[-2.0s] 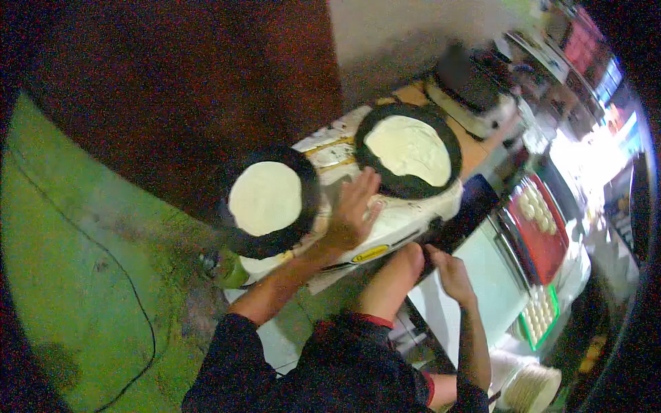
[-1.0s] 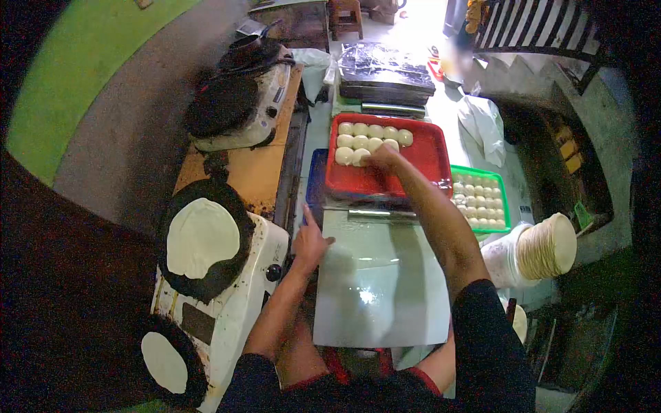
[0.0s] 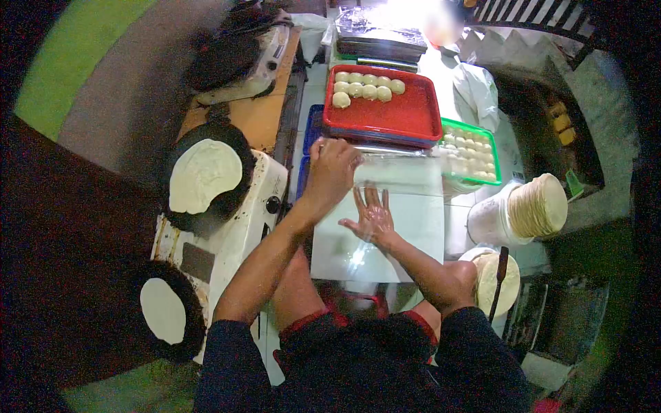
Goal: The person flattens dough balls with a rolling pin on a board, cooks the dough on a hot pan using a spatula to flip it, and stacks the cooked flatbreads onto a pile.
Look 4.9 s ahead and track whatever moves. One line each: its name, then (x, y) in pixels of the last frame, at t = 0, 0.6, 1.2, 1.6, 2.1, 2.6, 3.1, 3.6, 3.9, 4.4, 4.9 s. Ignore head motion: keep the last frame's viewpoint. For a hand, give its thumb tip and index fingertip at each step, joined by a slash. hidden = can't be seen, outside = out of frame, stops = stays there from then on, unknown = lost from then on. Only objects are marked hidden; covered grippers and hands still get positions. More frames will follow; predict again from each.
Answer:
metal rolling pin: (390, 158) (390, 158) (380, 204) (379, 203) (380, 213) (388, 211) (380, 204) (382, 217) (388, 213) (373, 178) (372, 156)
long dark spatula: (499, 281) (499, 281) (499, 281) (499, 281) (499, 281) (499, 281) (499, 281) (499, 281) (499, 281) (499, 281) (492, 296)
clear plastic sheet: (384, 186) (380, 223) (376, 223) (377, 221) (380, 220) (379, 215) (376, 216) stops
left hand: (357, 161)/(357, 157) (355, 274)/(362, 259) (360, 275)/(365, 270) (362, 273)/(364, 273) (361, 275)/(365, 273) (361, 271)/(363, 266) (357, 281)/(362, 270) (351, 277)/(356, 269) (354, 272)/(356, 270) (374, 253)/(375, 238) (386, 206)/(387, 183)
right hand: (344, 219)/(360, 186) (420, 173)/(419, 153) (364, 209)/(364, 188) (364, 207)/(364, 186) (366, 219)/(369, 192) (372, 206)/(375, 189) (370, 202)/(381, 175) (363, 226)/(360, 216) (380, 224)/(375, 202) (366, 186)/(367, 166) (488, 307)/(512, 302)

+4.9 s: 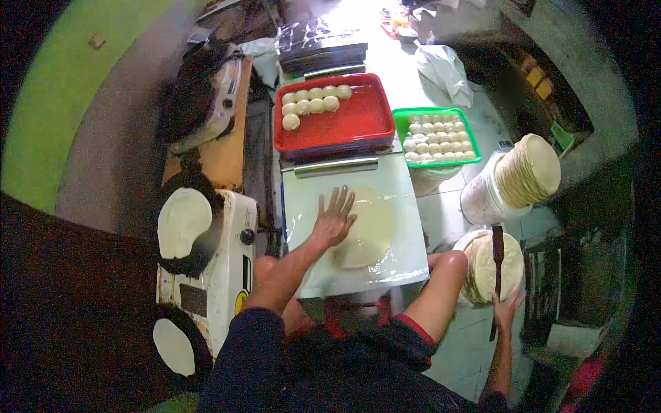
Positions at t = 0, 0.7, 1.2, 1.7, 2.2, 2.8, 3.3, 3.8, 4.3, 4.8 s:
long dark spatula: (498, 281) (227, 265) (201, 214) (173, 230) (234, 241) (241, 208) (550, 183) (552, 190) (556, 191) (503, 269)
round pale flatbread: (184, 221) (184, 221) (184, 221) (174, 224) (166, 234) (200, 192) (546, 155) (546, 160) (538, 161) (538, 161)
left hand: (356, 217)/(352, 193) (311, 268)/(296, 244) (251, 304)/(236, 292) (249, 305)/(237, 293) (251, 308)/(240, 297) (273, 305)/(267, 291) (379, 281)/(379, 263) (384, 281)/(385, 267) (365, 276)/(365, 258) (356, 280)/(358, 269)
right hand: (496, 294)/(521, 283) (283, 279)/(260, 267) (228, 209)/(219, 205) (195, 225)/(190, 220) (273, 251)/(260, 240) (265, 220)/(259, 207) (550, 204)/(551, 198) (548, 200)/(552, 196) (552, 217)/(549, 219) (503, 293)/(511, 295)

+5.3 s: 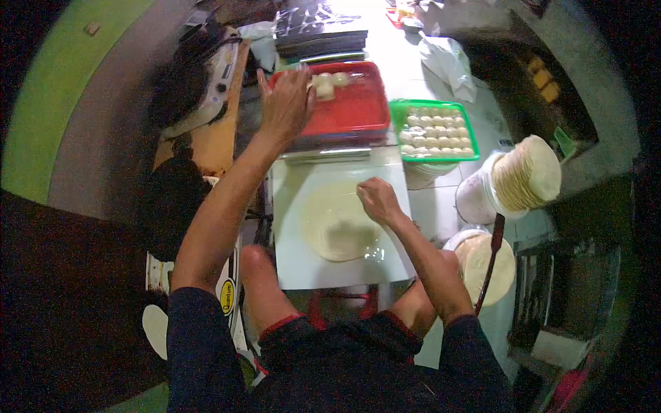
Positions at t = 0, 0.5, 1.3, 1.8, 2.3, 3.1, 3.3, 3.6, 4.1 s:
clear plastic sheet: (333, 119) (319, 111) (319, 111) (319, 111) (319, 111) (319, 111) (319, 111) (330, 131) (333, 216)
pale dough piece: (341, 221) (340, 223) (357, 243) (154, 196) (172, 207) stops
left hand: (312, 92)/(308, 74) (303, 218)/(296, 205) (333, 237)/(343, 248) (122, 210)/(126, 205) (159, 249)/(162, 243) (135, 206)/(129, 206) (215, 159)/(199, 156) (270, 137)/(260, 149) (279, 179)/(249, 159)
right hand: (360, 190)/(360, 188) (313, 197)/(307, 195) (352, 225)/(320, 215) (143, 183)/(127, 167) (181, 215)/(174, 210) (176, 253)/(186, 242) (259, 160)/(257, 152) (414, 118)/(412, 129) (321, 98)/(329, 93)

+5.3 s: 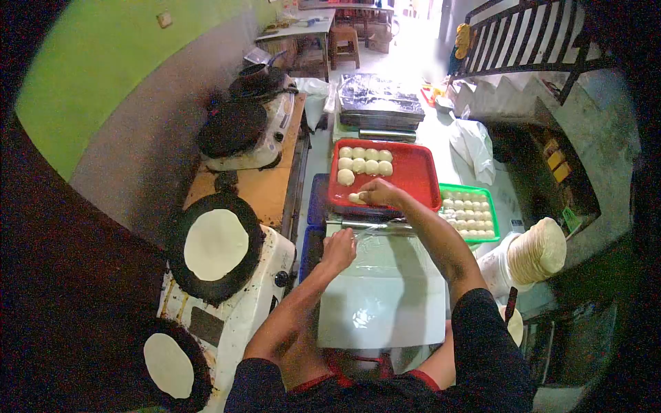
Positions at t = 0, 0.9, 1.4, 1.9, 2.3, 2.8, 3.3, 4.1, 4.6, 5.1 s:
metal rolling pin: (376, 225) (376, 225) (376, 225) (371, 277) (375, 282) (374, 279) (382, 281) (379, 277) (385, 284) (380, 245)
clear plastic sheet: (382, 284) (394, 260) (386, 290) stops
pale dough piece: (357, 197) (374, 293) (381, 288) stops
left hand: (353, 241)/(350, 238) (360, 247)/(354, 246) (332, 325)/(333, 320) (360, 342)/(364, 337) (359, 342)/(364, 339) (359, 343)/(363, 340) (358, 344)/(362, 338) (357, 343)/(362, 338) (361, 346)/(365, 338) (375, 326)/(375, 314)
right hand: (359, 196)/(361, 198) (361, 298)/(369, 270) (452, 276)/(450, 266) (367, 288)/(361, 269) (367, 295)/(364, 277) (364, 291)/(362, 273) (372, 287)/(371, 273) (365, 286)/(361, 262) (378, 294)/(373, 274) (370, 252)/(369, 234)

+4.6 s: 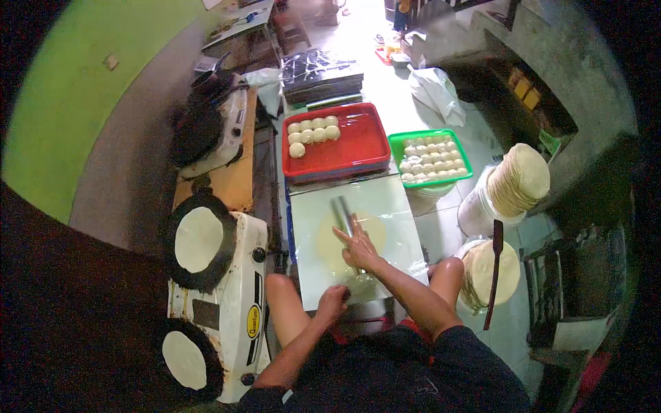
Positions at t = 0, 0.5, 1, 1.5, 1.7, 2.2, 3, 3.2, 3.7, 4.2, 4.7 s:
metal rolling pin: (350, 235) (338, 199) (332, 194) stops
long dark spatula: (494, 275) (494, 275) (493, 274) (305, 265) (213, 374) (187, 373) (207, 337) (219, 345) (192, 355) (487, 265) (515, 299)
round pale flatbread: (184, 359) (184, 359) (184, 359) (184, 359) (184, 359) (182, 370) (202, 360) (195, 352) (178, 363) (466, 223) (501, 266)
left hand: (344, 304)/(346, 295) (349, 279)/(346, 267) (358, 231)/(350, 210) (302, 293)/(284, 276) (290, 316)/(274, 306) (266, 356)/(257, 347) (189, 360)/(183, 363) (182, 354)/(184, 363) (127, 361)/(128, 361) (366, 275)/(361, 260) (491, 267)/(477, 277)
right hand: (345, 247)/(335, 228) (329, 209)/(323, 191) (483, 302)/(508, 292) (367, 296)/(361, 280) (262, 360)/(244, 358) (200, 359)/(191, 360) (239, 330)/(225, 328) (255, 340)/(241, 339) (202, 354)/(192, 352) (502, 309)/(503, 296) (523, 321)/(521, 315)

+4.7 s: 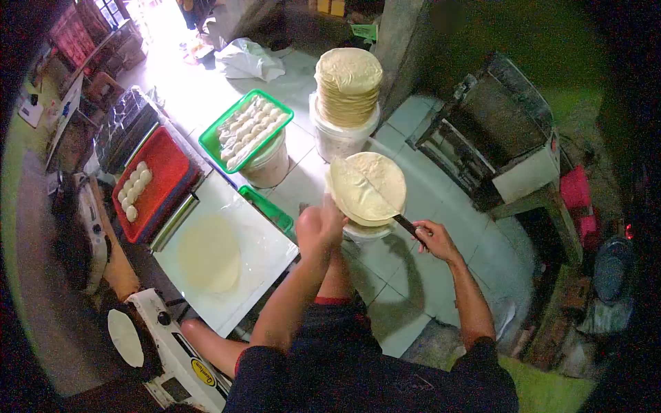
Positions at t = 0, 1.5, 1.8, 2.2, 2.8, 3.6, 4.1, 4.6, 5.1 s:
long dark spatula: (397, 215) (365, 200) (365, 200) (365, 200) hidden hidden hidden hidden hidden
clear plastic sheet: (222, 253) (208, 239) (144, 192) (152, 190) stops
pale dough piece: (210, 254) (210, 254) (210, 254) (209, 254) (216, 263) outside outside outside outside
left hand: (334, 204)/(328, 220) (153, 226)/(145, 218) (115, 207)/(106, 200) (181, 250)/(173, 242) (197, 268)/(208, 271) outside outside outside outside
right hand: (417, 233)/(413, 227) (238, 233)/(240, 232) (184, 227)/(188, 226) (190, 240)/(182, 238) (206, 252)/(195, 251) outside outside outside outside

